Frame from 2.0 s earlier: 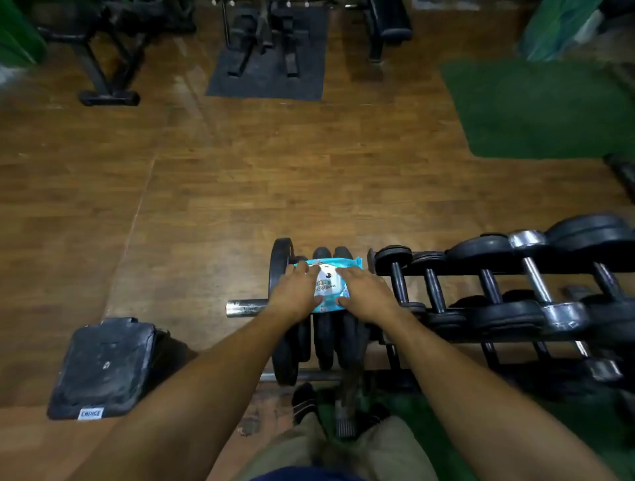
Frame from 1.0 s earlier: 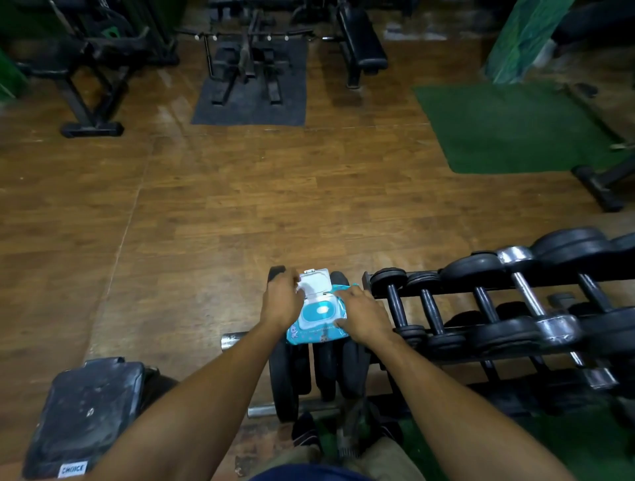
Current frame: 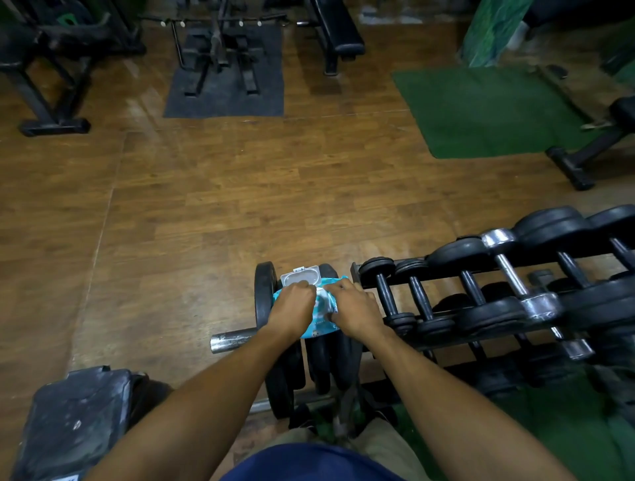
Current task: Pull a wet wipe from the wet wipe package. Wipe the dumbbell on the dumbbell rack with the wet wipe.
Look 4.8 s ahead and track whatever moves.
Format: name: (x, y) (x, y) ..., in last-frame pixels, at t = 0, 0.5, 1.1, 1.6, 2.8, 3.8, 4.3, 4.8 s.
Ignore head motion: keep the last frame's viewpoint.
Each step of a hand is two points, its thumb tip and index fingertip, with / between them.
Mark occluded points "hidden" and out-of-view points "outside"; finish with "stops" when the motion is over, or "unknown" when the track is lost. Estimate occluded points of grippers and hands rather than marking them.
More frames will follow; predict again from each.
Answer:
turquoise wet wipe package: (316, 308) (315, 310) (311, 311) (311, 310) (312, 307) (300, 309) stops
white wet wipe: hidden hidden (312, 301) (304, 295) (309, 245) (384, 276) (416, 278) (391, 310)
left hand: (305, 299)/(308, 300) (310, 302)/(307, 300) (308, 297)/(308, 300) (287, 283)/(287, 289) (287, 184)/(290, 190) (377, 281)/(378, 277) (405, 300)/(404, 292) (412, 321)/(388, 322)
right hand: (328, 315)/(326, 286) (327, 315)/(325, 282) (325, 315)/(324, 282) (324, 314)/(323, 281) (324, 274)/(318, 273) (387, 276)/(373, 265) (417, 278)/(420, 270) (410, 308)/(392, 312)

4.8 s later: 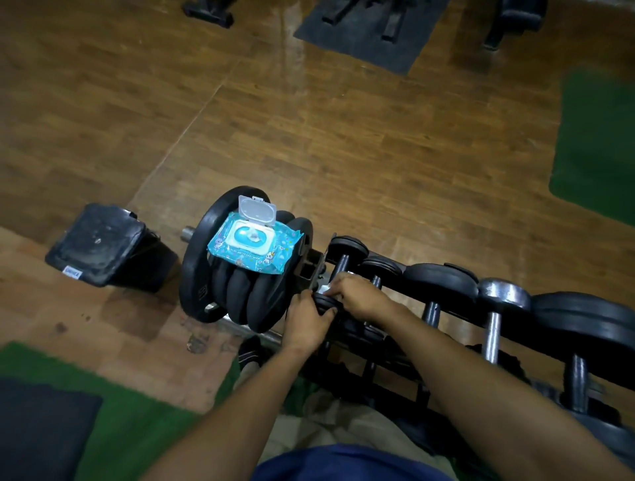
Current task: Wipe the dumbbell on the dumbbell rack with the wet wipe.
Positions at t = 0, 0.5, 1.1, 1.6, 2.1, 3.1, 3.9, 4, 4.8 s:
white wet wipe: (324, 290) (337, 267) (344, 267) (342, 293) (347, 284) (330, 262) (327, 289) (340, 295) (349, 270)
right hand: (342, 299)/(326, 293) (355, 286)/(335, 264) (353, 278)/(347, 281) (351, 291)/(343, 284) (346, 301)/(344, 291) (338, 267)/(340, 268) (335, 288)/(331, 293) (347, 290)/(345, 296) (350, 279)/(352, 262)

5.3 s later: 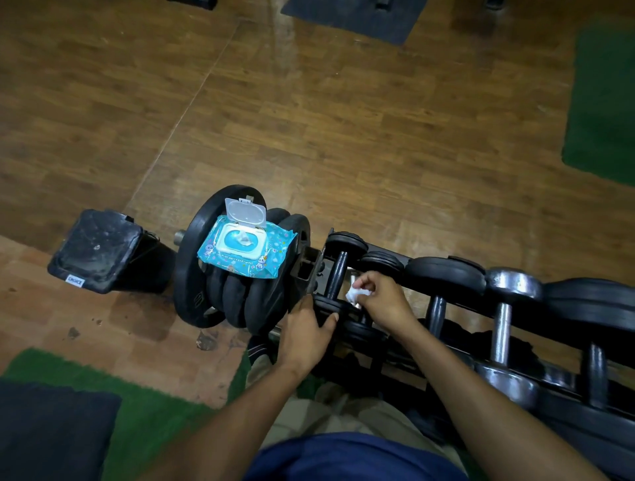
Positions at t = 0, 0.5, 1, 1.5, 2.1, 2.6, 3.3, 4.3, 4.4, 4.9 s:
white wet wipe: (355, 294) (363, 313) (355, 312) (373, 278) (383, 287) (380, 322) (378, 318) (350, 293) (355, 297) (380, 319)
left hand: (335, 314)/(317, 302) (372, 352)/(351, 317) (366, 352)/(351, 313) (369, 357)/(353, 314) (366, 355)/(352, 312) (368, 357)/(354, 312) (367, 355)/(352, 313) (359, 358)/(350, 315) (361, 356)/(351, 314) (366, 354)/(353, 313)
right hand: (354, 296)/(354, 291) (375, 322)/(362, 323) (368, 322)/(354, 322) (388, 304)/(370, 276) (386, 301)/(379, 293) (389, 320)/(381, 325) (381, 324)/(383, 326) (363, 304)/(360, 309) (359, 312)/(357, 316) (386, 321)/(382, 320)

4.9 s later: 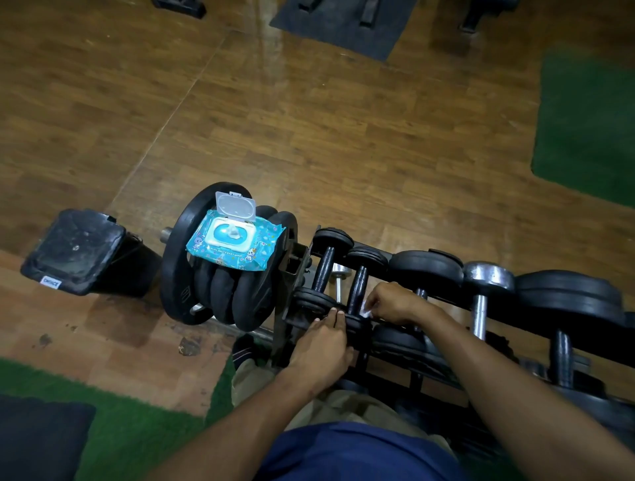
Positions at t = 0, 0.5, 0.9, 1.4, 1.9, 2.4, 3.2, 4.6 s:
white wet wipe: (365, 310) (368, 297) (363, 307) (412, 316) (399, 303) (421, 312) (417, 303) (430, 300)
left hand: (352, 341)/(339, 303) (353, 342)/(339, 305) (355, 350)/(339, 309) (372, 380)/(352, 334) (372, 384)/(346, 338) (439, 358)/(382, 324) (450, 349)/(386, 316) (450, 351)/(386, 315)
right hand: (371, 312)/(367, 311) (372, 298)/(367, 293) (374, 306)/(368, 302) (414, 319)/(410, 313) (406, 311)/(395, 295) (427, 316)/(411, 305) (431, 313)/(416, 308) (427, 304)/(429, 303)

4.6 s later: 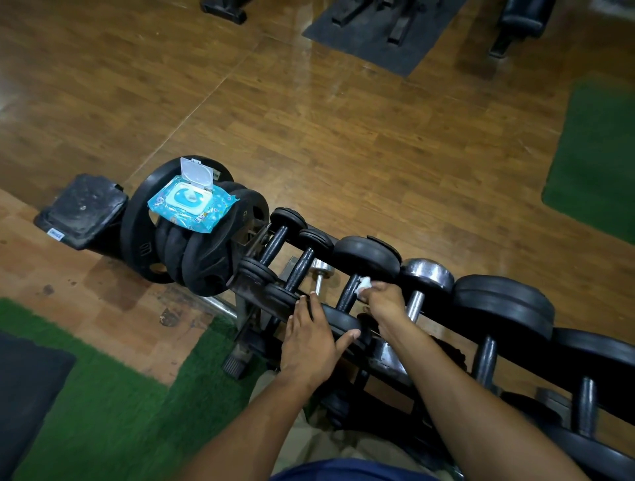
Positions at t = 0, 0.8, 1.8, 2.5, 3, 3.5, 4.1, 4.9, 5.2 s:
white wet wipe: (363, 287) (364, 292) (353, 268) hidden hidden (337, 294) (349, 301) (364, 309) (365, 284)
right hand: (359, 289)/(361, 288) (365, 291)/(367, 281) (356, 283)/(355, 280) (327, 297)/(340, 306) (334, 296)/(342, 303) (357, 311)/(334, 304) (362, 316)/(345, 322) (370, 310)/(365, 307) (361, 282)/(364, 281)

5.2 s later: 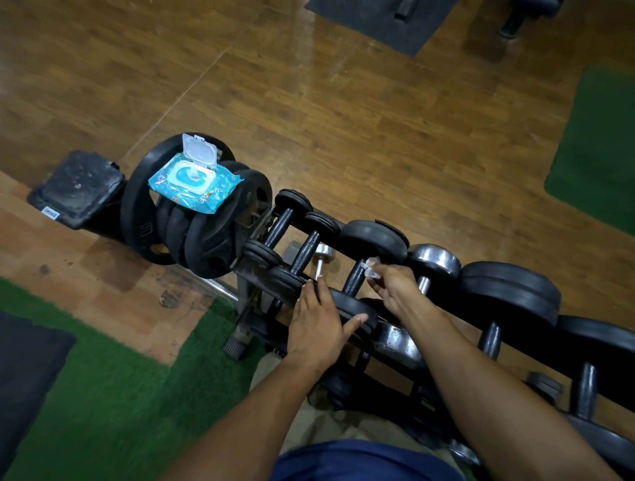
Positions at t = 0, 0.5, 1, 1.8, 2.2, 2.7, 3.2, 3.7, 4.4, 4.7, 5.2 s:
white wet wipe: (371, 269) (358, 291) (349, 286) (355, 272) (392, 299) (433, 314) (413, 321) (410, 309) (416, 296) (421, 291) (426, 288)
left hand: (365, 314)/(317, 274) (365, 314)/(316, 274) (364, 312)/(316, 273) (365, 313)/(316, 275) (360, 329)/(321, 283) (412, 393)/(402, 339) (436, 380)/(404, 323) (435, 374)/(402, 324) (432, 376)/(403, 324) stops
right hand: (368, 267)/(371, 266) (355, 286)/(358, 290) (350, 289)/(357, 298) (356, 274)/(371, 277) (388, 301)/(407, 311) (431, 310)/(445, 306) (423, 320)/(409, 316) (415, 309)/(407, 308) (421, 302)/(420, 300) (434, 300)/(422, 288) (440, 290)/(434, 289)

